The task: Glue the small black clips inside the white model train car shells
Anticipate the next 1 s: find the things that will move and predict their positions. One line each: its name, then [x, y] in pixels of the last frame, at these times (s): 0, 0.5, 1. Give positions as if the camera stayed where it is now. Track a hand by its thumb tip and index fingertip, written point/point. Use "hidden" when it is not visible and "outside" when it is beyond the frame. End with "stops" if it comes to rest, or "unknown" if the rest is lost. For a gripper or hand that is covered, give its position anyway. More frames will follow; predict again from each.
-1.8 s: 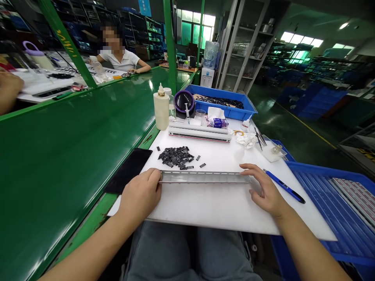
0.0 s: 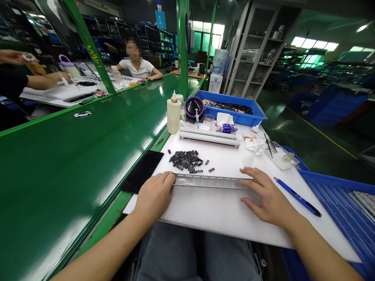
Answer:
white model train car shell with red stripe: [211, 182] [210, 142] [206, 158]
left hand: [169, 182]/[171, 186] [181, 162]/[163, 136] [192, 179]/[198, 158]
right hand: [243, 198]/[237, 184] [220, 170]/[218, 171] [239, 152]/[236, 156]

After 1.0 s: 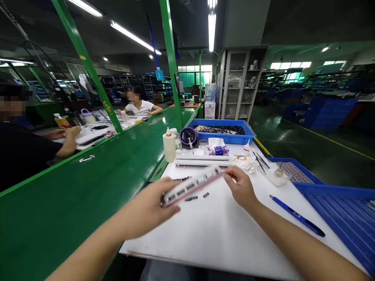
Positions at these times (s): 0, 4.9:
right hand: [226, 176]/[224, 180] outside

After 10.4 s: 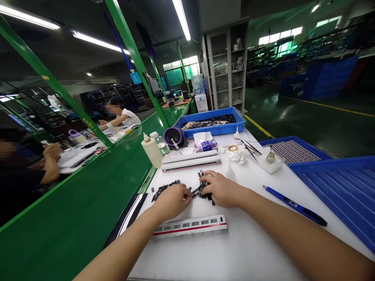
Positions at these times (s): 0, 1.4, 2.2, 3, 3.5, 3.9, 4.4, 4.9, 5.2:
long black clip: hidden hidden [199, 187] [188, 193] [197, 185] [196, 186] [205, 198] [200, 188] [201, 187]
short black clip: hidden hidden hidden [215, 204] [226, 211] stops
left hand: [189, 197]/[192, 202] [190, 189]/[190, 191] [198, 191]/[198, 196] [189, 195]/[191, 192] [192, 180]/[188, 185] [196, 188]/[195, 192] [203, 202]/[203, 207] [202, 189]/[202, 192] [200, 192]/[198, 194]
right hand: [213, 195]/[202, 197] [212, 186]/[201, 183] [200, 182]/[202, 185] [216, 199]/[217, 204] [202, 188]/[199, 185] [200, 186]/[199, 185] [207, 194]/[209, 195] [203, 192]/[208, 197] [203, 179]/[208, 185]

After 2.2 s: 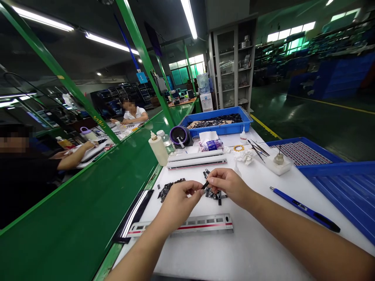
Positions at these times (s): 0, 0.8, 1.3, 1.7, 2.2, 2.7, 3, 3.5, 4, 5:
white model train car shell with red stripe: [183, 225] [183, 225] [183, 225] [183, 225] [183, 225] [183, 225] [183, 225] [183, 225] [183, 225] [148, 249]
long black clip: [205, 185] [193, 190] [203, 183] [203, 184] [212, 196] [207, 186] [207, 185] [209, 182] [216, 171] hidden
short black clip: hidden [221, 203] [231, 211] stops
left hand: [204, 189]/[204, 194] [195, 192]/[196, 190] [199, 178]/[195, 182] [203, 186]/[201, 190] [210, 200]/[210, 205] [209, 187]/[208, 190] [206, 190]/[205, 192] [209, 187]/[207, 191] [185, 182]/[186, 186] [186, 226]/[187, 209]
right hand: [207, 180]/[209, 184] [222, 198]/[223, 202] [209, 187]/[206, 184] [207, 185]/[205, 183] [215, 192]/[216, 193] [209, 190]/[214, 195] [210, 177]/[214, 183] [211, 175]/[215, 182] [219, 167]/[221, 172] [203, 213]/[203, 220]

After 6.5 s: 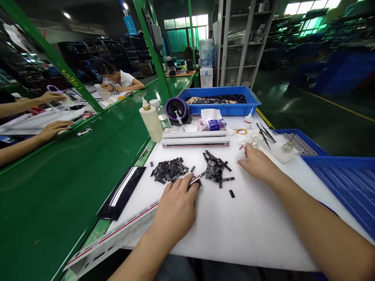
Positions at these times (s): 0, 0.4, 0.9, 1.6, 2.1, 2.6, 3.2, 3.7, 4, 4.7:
small white glue squeeze bottle: [242, 155] [241, 145] [238, 152] [222, 185] [221, 183] [221, 182] [221, 182] [222, 182] [222, 182] [255, 135]
right hand: [240, 159]/[242, 152] [237, 150]/[235, 142] [240, 156]/[234, 153] [208, 186]/[208, 186] [207, 185]/[206, 185] [208, 184]/[207, 186] [208, 184]/[208, 184] [209, 183]/[209, 184] [209, 184]/[209, 185] [254, 138]/[248, 133]

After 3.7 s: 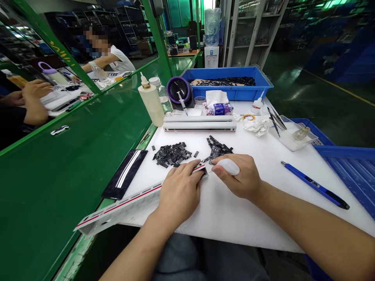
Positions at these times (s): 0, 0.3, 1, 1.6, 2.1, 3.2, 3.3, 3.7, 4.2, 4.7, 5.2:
small white glue squeeze bottle: [227, 166] [228, 167] [268, 118] [244, 138] stops
thin needle applicator: hidden hidden hidden hidden [319, 119] [211, 170] [211, 170] [227, 154] [222, 160] [217, 166] [212, 172]
right hand: [214, 167]/[214, 169] [214, 168]/[213, 170] [267, 121]/[259, 115] [242, 141]/[242, 132] [312, 118]/[317, 117] [217, 165]/[218, 171] [217, 165]/[218, 171] [231, 156]/[230, 159] [353, 102]/[350, 108] [341, 105]/[343, 111] [220, 167]/[220, 171]

